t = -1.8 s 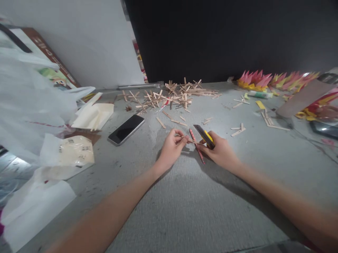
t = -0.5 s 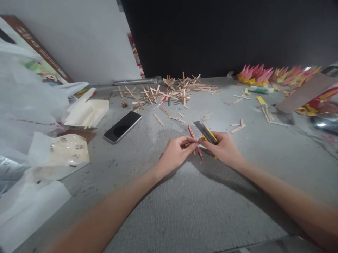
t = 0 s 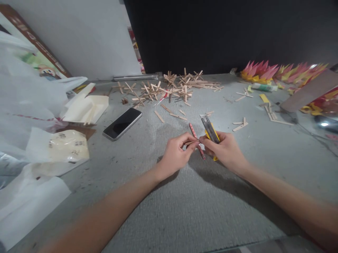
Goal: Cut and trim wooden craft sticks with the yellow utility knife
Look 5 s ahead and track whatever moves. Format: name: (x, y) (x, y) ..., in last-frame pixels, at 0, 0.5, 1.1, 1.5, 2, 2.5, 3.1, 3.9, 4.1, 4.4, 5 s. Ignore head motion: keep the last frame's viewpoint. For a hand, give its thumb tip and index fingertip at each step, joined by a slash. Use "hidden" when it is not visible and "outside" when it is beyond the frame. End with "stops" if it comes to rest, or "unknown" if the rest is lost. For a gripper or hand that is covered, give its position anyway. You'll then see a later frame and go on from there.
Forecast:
yellow and black utility knife: (211, 132) (215, 126) (206, 133) (203, 131) (205, 133) (213, 127) (215, 129) (203, 147) (202, 147) (202, 147) (195, 147)
wooden craft stick: (197, 141) (186, 132) (182, 124) (180, 123) (179, 121) (187, 141) (180, 147) (190, 153) stops
left hand: (200, 143)/(198, 147) (188, 132)/(187, 137) (181, 126)/(180, 130) (181, 125)/(179, 130) (180, 126)/(180, 130) (187, 145)/(188, 137) (187, 156)/(182, 144) (193, 162)/(192, 146) stops
right hand: (201, 138)/(205, 146) (208, 133)/(209, 128) (203, 141)/(200, 123) (204, 142)/(201, 120) (204, 140)/(200, 128) (213, 131)/(209, 128) (212, 133)/(208, 127) (204, 149)/(209, 147) (204, 149)/(208, 148) (205, 150)/(208, 149) (200, 146)/(198, 147)

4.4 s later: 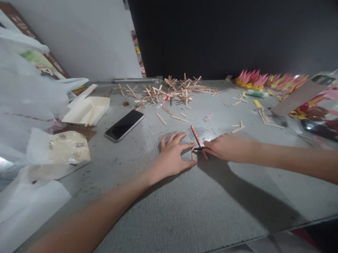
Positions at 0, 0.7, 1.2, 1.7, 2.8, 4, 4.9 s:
yellow and black utility knife: (203, 148) (197, 148) (198, 147) (198, 149) (202, 152) (200, 154) (203, 152)
wooden craft stick: (192, 154) (192, 154) (192, 150) (193, 150) (183, 140) (185, 142) (186, 141)
left hand: (196, 163)/(194, 147) (197, 164)/(194, 145) (196, 162)/(192, 145) (198, 163)/(193, 144) (189, 150)/(183, 131) (189, 152)/(184, 133) (193, 150)/(187, 130)
right hand: (207, 151)/(209, 150) (202, 147)/(200, 148) (207, 152)/(206, 159) (209, 149)/(208, 153) (198, 154)/(191, 145) (198, 157)/(190, 144) (198, 152)/(189, 146)

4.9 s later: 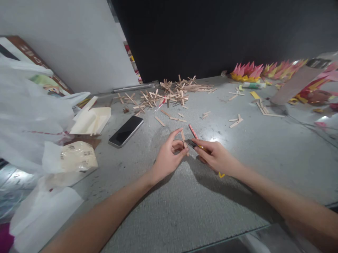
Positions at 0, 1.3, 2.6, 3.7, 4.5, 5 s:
yellow and black utility knife: (202, 149) (203, 147) (200, 152) (202, 150) (198, 143) (197, 150)
left hand: (191, 148)/(184, 130) (192, 150)/(185, 131) (188, 150)/(187, 138) (192, 148)/(189, 136) (194, 151)/(187, 134) (195, 155)/(190, 135)

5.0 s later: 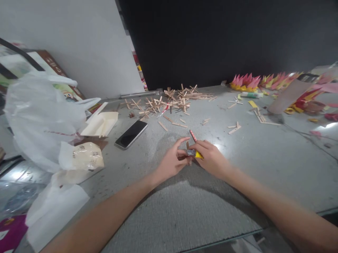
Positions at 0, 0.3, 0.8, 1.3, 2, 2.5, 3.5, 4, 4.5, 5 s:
wooden craft stick: (189, 148) (189, 148) (183, 144) (182, 143) (184, 144) (184, 144) (184, 141) stops
left hand: (195, 158)/(191, 139) (195, 157)/(191, 141) (190, 149)/(182, 135) (189, 148)/(182, 137) (189, 151)/(185, 139) (188, 153)/(186, 139) (188, 147)/(186, 147) (187, 149)/(187, 150) (187, 147)/(186, 152) (183, 145)/(185, 151)
right hand: (195, 153)/(189, 152) (195, 154)/(190, 153) (195, 148)/(194, 146) (194, 154)/(193, 156) (195, 156)/(193, 156) (196, 157)/(193, 156) (194, 156)/(191, 160) (195, 156)/(194, 163) stops

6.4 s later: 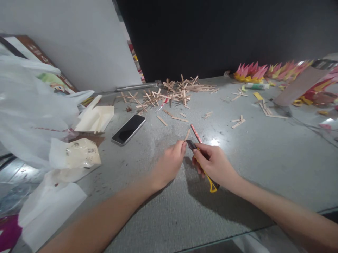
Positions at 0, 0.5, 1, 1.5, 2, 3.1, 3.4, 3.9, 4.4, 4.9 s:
yellow and black utility knife: (201, 158) (200, 158) (199, 159) (200, 161) (200, 158) (200, 160) (201, 161) (201, 160) (208, 152) (212, 142)
wooden craft stick: (186, 137) (186, 136) (185, 136) (185, 135) (185, 135) (185, 135) (185, 135) (185, 135) (180, 135) (193, 146)
left hand: (185, 148)/(186, 151) (185, 146)/(185, 152) (185, 142)/(182, 154) (184, 140)/(182, 152) (185, 142)/(183, 152) (185, 140)/(184, 152) (185, 140)/(184, 151) (185, 139)/(185, 150) (180, 136)/(181, 147) (193, 146)/(192, 156)
right hand: (193, 151)/(195, 161) (192, 151)/(194, 161) (191, 151)/(192, 162) (191, 151)/(194, 161) (192, 150)/(195, 161) (193, 151)/(194, 161) (193, 149)/(196, 160) (194, 149)/(193, 159) (202, 140)/(198, 144) (195, 144)/(197, 149)

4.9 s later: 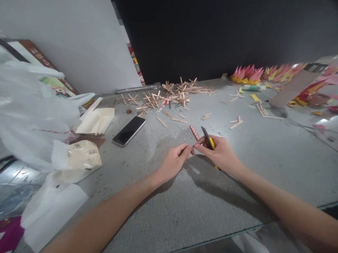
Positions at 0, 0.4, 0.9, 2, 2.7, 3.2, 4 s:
yellow and black utility knife: (210, 143) (210, 144) (212, 146) (208, 151) (204, 152) stops
wooden craft stick: (192, 146) (195, 149) (196, 150) (195, 155) stops
left hand: (192, 147)/(192, 157) (195, 152)/(195, 159) (195, 153)/(193, 163) (191, 154)/(191, 156) stops
right hand: (194, 145)/(197, 149) (195, 146)/(201, 151) (195, 148)/(204, 153) (210, 153)/(214, 153) (205, 154)/(210, 154) stops

